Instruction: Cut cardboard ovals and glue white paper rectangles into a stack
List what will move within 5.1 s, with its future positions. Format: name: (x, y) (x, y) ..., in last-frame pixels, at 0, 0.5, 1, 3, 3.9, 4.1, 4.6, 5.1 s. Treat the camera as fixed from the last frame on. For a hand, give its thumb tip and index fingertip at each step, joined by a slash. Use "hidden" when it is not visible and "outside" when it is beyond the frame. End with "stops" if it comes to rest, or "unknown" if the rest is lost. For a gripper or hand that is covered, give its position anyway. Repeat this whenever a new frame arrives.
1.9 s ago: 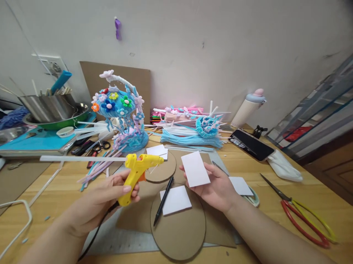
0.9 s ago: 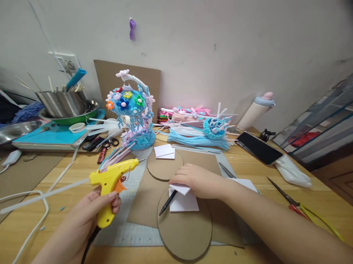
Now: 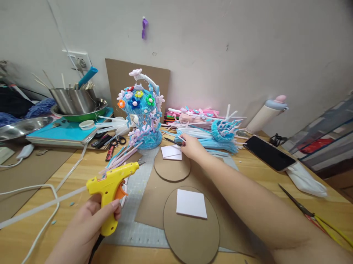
yellow hot glue gun: (110, 183) (121, 185) (167, 167) (173, 192) (169, 192) (167, 193) (168, 192) (169, 190)
white paper rectangle: (181, 139) (187, 135) (211, 178) (208, 187) (206, 194) (207, 194) (211, 187) (206, 189)
left hand: (123, 197)/(118, 210) (132, 200)/(131, 202) (172, 169)/(169, 180) (183, 204)/(180, 191) (179, 200)/(170, 199) (176, 203)/(165, 200) (181, 201)/(169, 197) (179, 197)/(178, 189)
right hand: (177, 143)/(177, 139) (180, 137)/(181, 134) (223, 167)/(203, 161) (215, 179)/(199, 181) (218, 190)/(198, 184) (220, 189)/(199, 184) (229, 181)/(206, 178) (219, 183)/(199, 181)

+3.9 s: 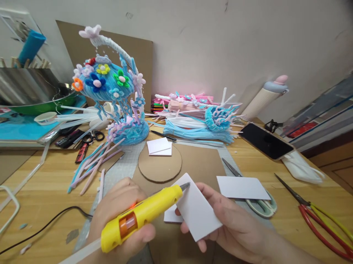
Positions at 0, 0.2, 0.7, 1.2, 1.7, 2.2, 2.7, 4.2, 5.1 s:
yellow hot glue gun: (143, 215) (141, 216) (142, 216) (142, 215) (141, 216) (139, 213) (145, 209) (152, 224) (146, 222)
white paper rectangle: (197, 208) (199, 209) (205, 198) (198, 199) (202, 197) (207, 193) (204, 189) (190, 196) (189, 194)
left hand: (155, 236)/(147, 223) (150, 240)/(141, 223) (157, 236)/(146, 218) (156, 229)/(158, 208) (157, 225)/(152, 217) (148, 219)/(141, 222) (154, 211)/(150, 211) (162, 242)/(160, 217) (156, 237)/(157, 218)
right hand: (213, 204)/(188, 192) (217, 203)/(188, 192) (229, 190)/(197, 185) (215, 192)/(189, 187) (221, 187)/(194, 185) (228, 181)/(198, 182) (224, 183)/(198, 179) (202, 189)/(189, 197) (209, 203)/(191, 196)

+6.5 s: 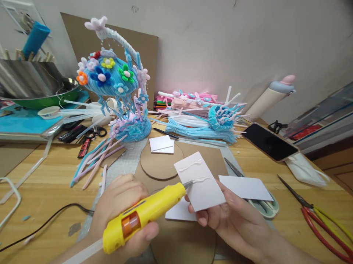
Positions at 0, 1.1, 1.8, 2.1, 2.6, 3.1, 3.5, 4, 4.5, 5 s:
yellow hot glue gun: (146, 213) hidden (154, 228) (155, 230) (153, 228) (153, 224) (152, 226) (150, 224) (152, 221) (150, 226)
white paper rectangle: (199, 181) (204, 174) (195, 184) (195, 185) (199, 183) (198, 180) (199, 182) (205, 179) stops
right hand: (224, 193)/(201, 186) (226, 182)/(206, 179) (216, 206)/(193, 183) (214, 210)/(193, 186) (224, 206)/(197, 187) (220, 201)/(197, 182) (221, 204)/(197, 184) (230, 201)/(203, 179) stops

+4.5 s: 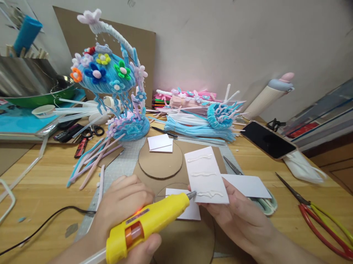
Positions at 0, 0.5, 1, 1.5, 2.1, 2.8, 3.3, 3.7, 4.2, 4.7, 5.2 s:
yellow hot glue gun: (149, 221) (149, 226) (148, 222) (149, 223) (126, 171) (131, 173) (132, 173) (133, 173) (133, 173) (122, 180) (111, 186)
white paper rectangle: (205, 176) (205, 178) (207, 175) (211, 174) (188, 191) (180, 203) stops
stack of white paper rectangles: (188, 209) (188, 209) (188, 209) (188, 209) (188, 209) (188, 209) (188, 209) (188, 209) (188, 209) (188, 209) (182, 213)
left hand: (159, 235)/(159, 215) (156, 245)/(147, 227) (157, 238)/(150, 224) (159, 235)/(154, 224) (132, 171)/(120, 187) (138, 172)/(130, 183) (139, 171)/(131, 184) (140, 172)/(130, 186) (140, 172)/(128, 188) unknown
right hand: (230, 197)/(203, 176) (230, 200)/(204, 178) (232, 197)/(206, 177) (236, 189)/(210, 176) (208, 210)/(193, 193) (207, 215)/(187, 211) (205, 215)/(186, 211) (206, 216)/(186, 211) (203, 218)/(185, 211) (194, 224)/(177, 185) (196, 219)/(176, 184)

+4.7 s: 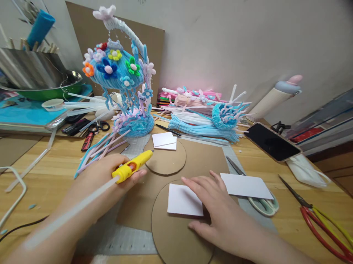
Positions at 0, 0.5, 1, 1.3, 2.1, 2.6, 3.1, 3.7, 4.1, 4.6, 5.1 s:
yellow hot glue gun: (126, 174) (115, 179) (118, 181) (112, 186) stops
white paper rectangle: (185, 199) (185, 200) (190, 203) (196, 209) (183, 199) (183, 199) (183, 199) (195, 205) (188, 202) (186, 201) (186, 203)
stack of white paper rectangles: (185, 202) (186, 204) (190, 211) (197, 217) (184, 204) (184, 204) (184, 205) (197, 213) (189, 209) stops
right hand: (196, 219)/(181, 181) (198, 215)/(180, 180) (204, 227)/(188, 182) (203, 230)/(188, 188) (196, 209)/(188, 206) (195, 207)/(187, 207) (195, 208)/(187, 208) (201, 221)/(203, 202) (197, 210)/(193, 211) (192, 207)/(191, 208) (191, 206)/(191, 210)

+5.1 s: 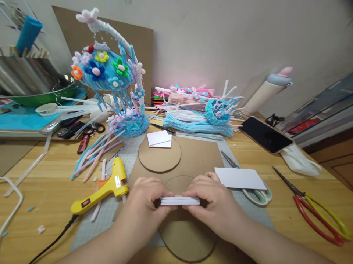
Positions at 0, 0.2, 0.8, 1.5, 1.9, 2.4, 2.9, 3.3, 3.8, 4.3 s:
white paper rectangle: (180, 198) (182, 196) (204, 171) (202, 170) (198, 169) (196, 170) (199, 168) (194, 176) (184, 192) (181, 188)
stack of white paper rectangles: (180, 202) (182, 201) (203, 177) (200, 175) (197, 175) (195, 175) (198, 174) (192, 181) (184, 197) (181, 193)
large cardboard oval: (188, 219) (188, 219) (188, 219) (180, 208) stops
left hand: (174, 201)/(174, 205) (176, 201)/(177, 201) (178, 205)/(175, 179) (170, 207)/(176, 188) (177, 216)/(177, 204) (176, 202)/(181, 200) (177, 195)/(179, 200) (148, 157)/(147, 156) (176, 196)/(178, 200) (176, 194)/(175, 194)
right hand: (185, 200)/(184, 204) (188, 203)/(185, 195) (208, 181)/(211, 177) (204, 178)/(204, 175) (201, 176)/(201, 173) (200, 177)/(200, 175) (201, 174)/(201, 173) (199, 183)/(197, 181) (185, 199)/(184, 198) (185, 197)/(185, 193)

